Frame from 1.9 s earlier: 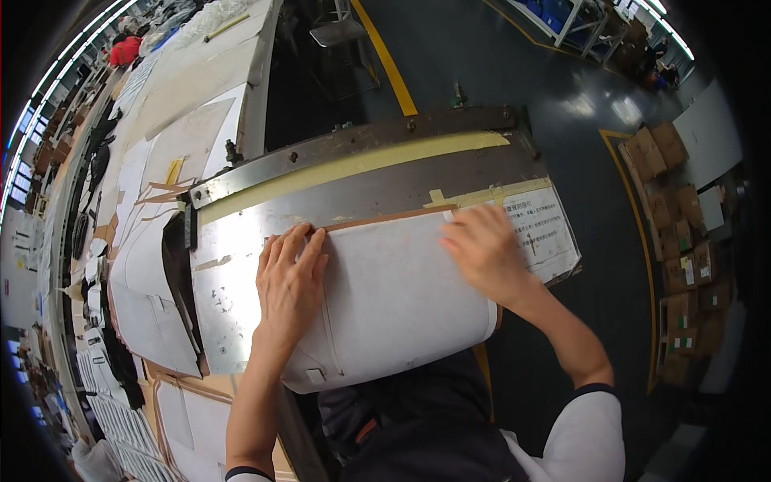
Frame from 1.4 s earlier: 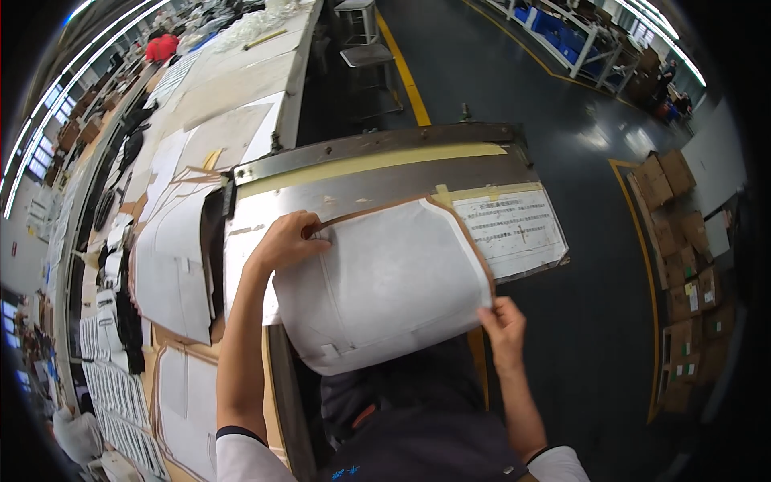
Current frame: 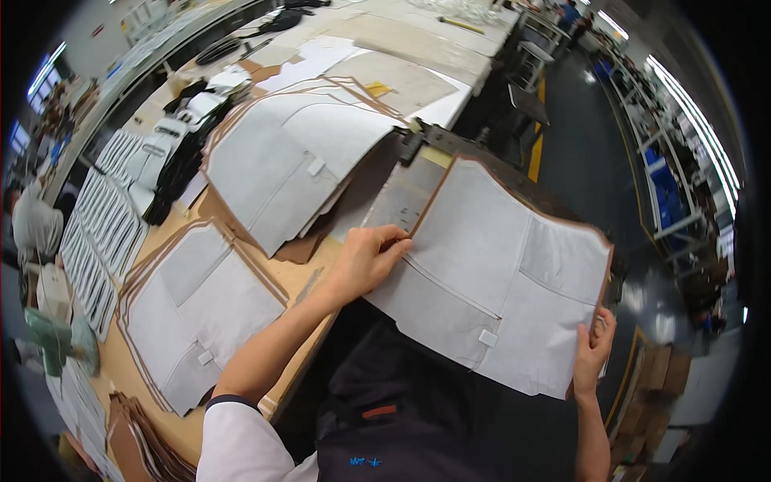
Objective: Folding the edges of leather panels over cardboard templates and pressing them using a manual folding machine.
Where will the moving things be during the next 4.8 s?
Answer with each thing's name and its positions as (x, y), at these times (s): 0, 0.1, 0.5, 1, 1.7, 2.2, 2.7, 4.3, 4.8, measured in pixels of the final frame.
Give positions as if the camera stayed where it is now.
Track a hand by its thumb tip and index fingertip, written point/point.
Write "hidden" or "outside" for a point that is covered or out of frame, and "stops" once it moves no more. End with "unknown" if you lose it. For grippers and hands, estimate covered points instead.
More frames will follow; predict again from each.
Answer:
white-lined panel with brown leather edges: (496, 275) (499, 254) (336, 124) (304, 140) stops
white-lined panel with brown leather edges: (199, 313) (199, 313) (199, 313) (189, 314) (155, 326) (341, 258) (525, 308) (511, 286) (512, 287)
left hand: (405, 245)/(400, 239) (374, 243)/(371, 235) (234, 189)/(245, 192) (264, 346)/(245, 319) (233, 374)/(227, 365) (196, 292)/(229, 276) (399, 401)/(391, 381) (507, 209)/(524, 198) (501, 208)/(523, 196)
right hand: (580, 327)/(593, 308) (605, 301)/(623, 278) (440, 58)/(440, 35) (270, 343)/(245, 325) (180, 296)/(175, 299) (542, 226)/(535, 211) (597, 256)/(596, 235) (509, 234)/(525, 208) (509, 230)/(523, 206)

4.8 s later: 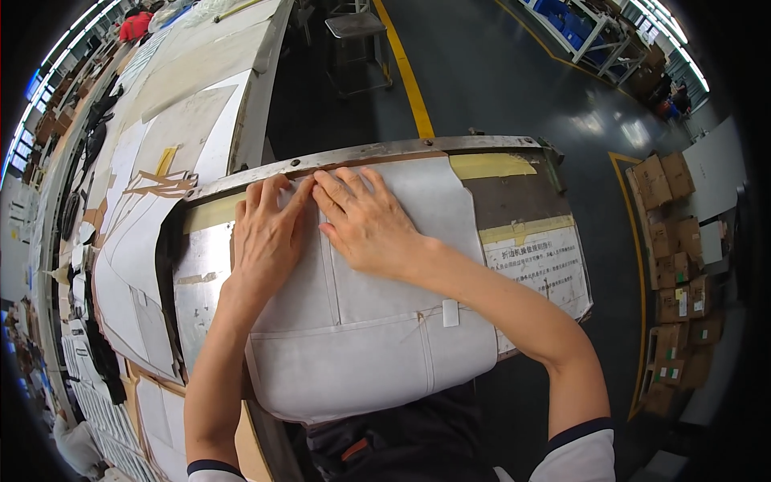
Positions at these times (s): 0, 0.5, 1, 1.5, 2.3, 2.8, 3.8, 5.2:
white-lined panel with brown leather edges: (371, 293) (370, 295) (361, 296) (371, 293) (356, 291) (371, 297) (395, 310) (391, 309)
left hand: (295, 214)/(309, 179) (304, 203)/(315, 173) (311, 209)/(307, 176) (322, 225)/(300, 185) (324, 225)/(293, 189) (334, 231)/(306, 196) (357, 279)/(348, 236) (358, 289)/(354, 245)
right hand: (322, 231)/(319, 189) (362, 225)/(366, 182) (381, 215)/(392, 172) (386, 218)/(404, 171) (396, 215)/(409, 170) (405, 211)/(419, 171) (499, 113)/(504, 118) (500, 128)/(512, 130)

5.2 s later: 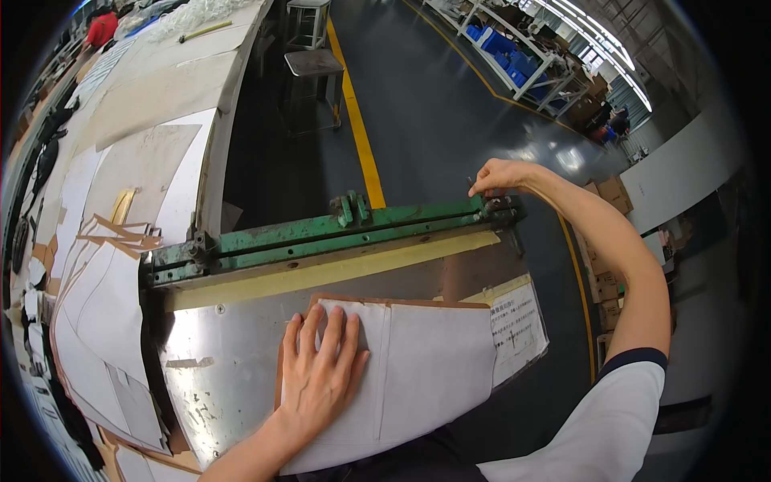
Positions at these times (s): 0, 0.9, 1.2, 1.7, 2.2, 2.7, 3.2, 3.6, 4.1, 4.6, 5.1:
white-lined panel with brown leather edges: (392, 374) (380, 374) (380, 377) (388, 376) (382, 373) (379, 374) (384, 373) (384, 377) (371, 365) (362, 357) (366, 360)
left hand: (356, 357)/(354, 320) (372, 343)/(361, 310) (374, 342)/(361, 311) (378, 341)/(366, 308) (372, 341)/(358, 309) (370, 341)/(356, 309) (366, 339)/(357, 306) (357, 333)/(359, 304) (323, 316)/(300, 267) (328, 292)/(302, 252) (338, 293)/(315, 256)
right hand: (470, 195)/(480, 196) (478, 184)/(488, 185) (481, 186)/(490, 185) (489, 185)/(500, 183) (482, 186)/(495, 181) (482, 183)/(487, 182) (479, 172)/(487, 162) (438, 346)/(443, 316) (386, 306)/(382, 265) (366, 282)/(360, 247) (337, 278)/(331, 247)

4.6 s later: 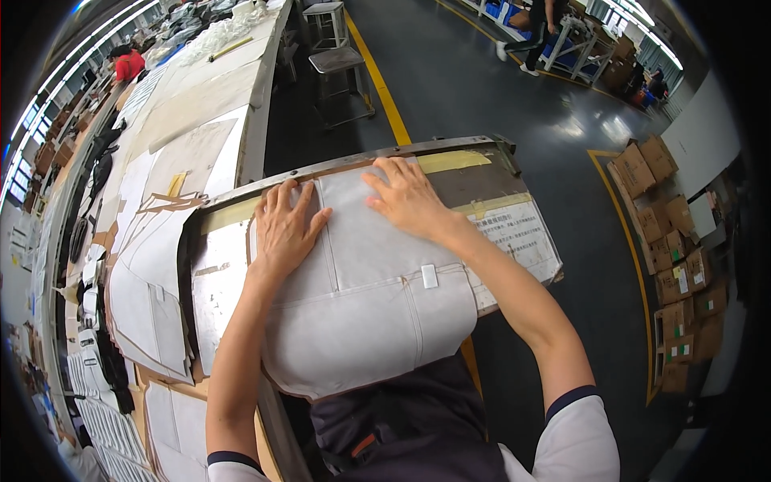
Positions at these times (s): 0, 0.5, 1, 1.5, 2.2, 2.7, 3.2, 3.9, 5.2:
white-lined panel with brown leather edges: (365, 277) (364, 275) (365, 270) (366, 272) (363, 272) (353, 267) (354, 269) (357, 264) (362, 272)
left hand: (330, 214)/(309, 184) (337, 212)/(318, 184) (318, 210)/(312, 181) (313, 213)/(304, 188) (322, 215)/(309, 191) (322, 214)/(305, 194) (324, 217)/(306, 192) (332, 230)/(307, 197) (324, 226)/(302, 198)
right hand: (363, 204)/(357, 177) (339, 204)/(332, 178) (333, 212)/(332, 181) (361, 213)/(371, 176) (377, 205)/(385, 171) (382, 211)/(386, 173) (382, 210)/(387, 174) (376, 218)/(389, 178) (377, 211)/(391, 178)

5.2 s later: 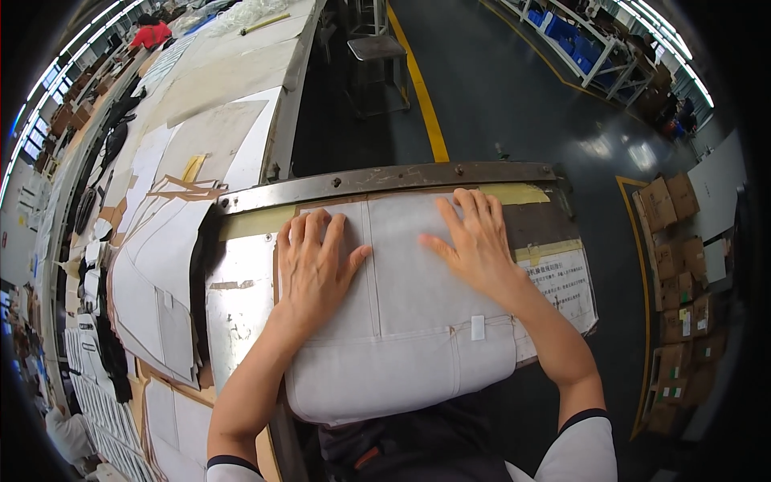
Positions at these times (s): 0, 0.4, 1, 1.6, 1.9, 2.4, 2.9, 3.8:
white-lined panel with brown leather edges: (400, 307) (389, 354) (393, 355) (395, 351) (389, 354) (372, 360) stops
left hand: (362, 251)/(340, 217) (346, 336)/(344, 301) (368, 320)/(377, 286) (362, 323)/(379, 290) (351, 327)/(351, 306) (325, 328)/(320, 300) (311, 316)/(312, 277) (303, 319)/(321, 279)
right hand: (423, 240)/(442, 204) (457, 348)/(464, 314) (409, 311)/(396, 288) (502, 318)/(496, 296) (389, 306)/(375, 288) (362, 302)/(343, 281) (338, 302)/(326, 282) (364, 288)/(357, 286)

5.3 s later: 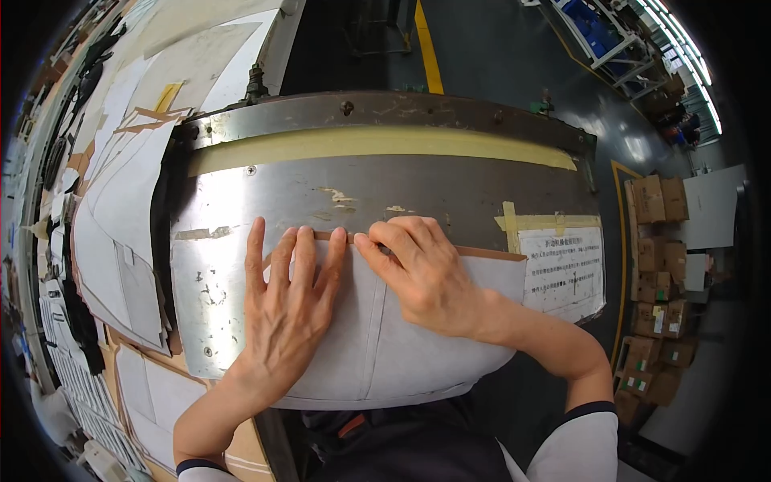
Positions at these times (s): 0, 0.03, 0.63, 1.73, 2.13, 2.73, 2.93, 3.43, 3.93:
white-lined panel with brown leather edges: (385, 323) (384, 323) (381, 326) (389, 376) (389, 398) (399, 275) (422, 262) (423, 278) (420, 271)
left hand: (312, 278)/(334, 232) (310, 278)/(331, 232) (276, 272)/(297, 225) (296, 301)/(294, 293) (275, 394)/(272, 379) (482, 136)/(506, 124) (467, 201)/(500, 182) (386, 225)/(378, 167) (367, 193)/(353, 144)
right hand: (387, 268)/(362, 238) (386, 268)/(361, 239) (342, 265)/(325, 236) (391, 311)/(385, 289) (360, 408)/(362, 387) (471, 396)/(462, 380) (468, 410)/(473, 406) (416, 205)/(418, 158) (420, 183)/(412, 144)

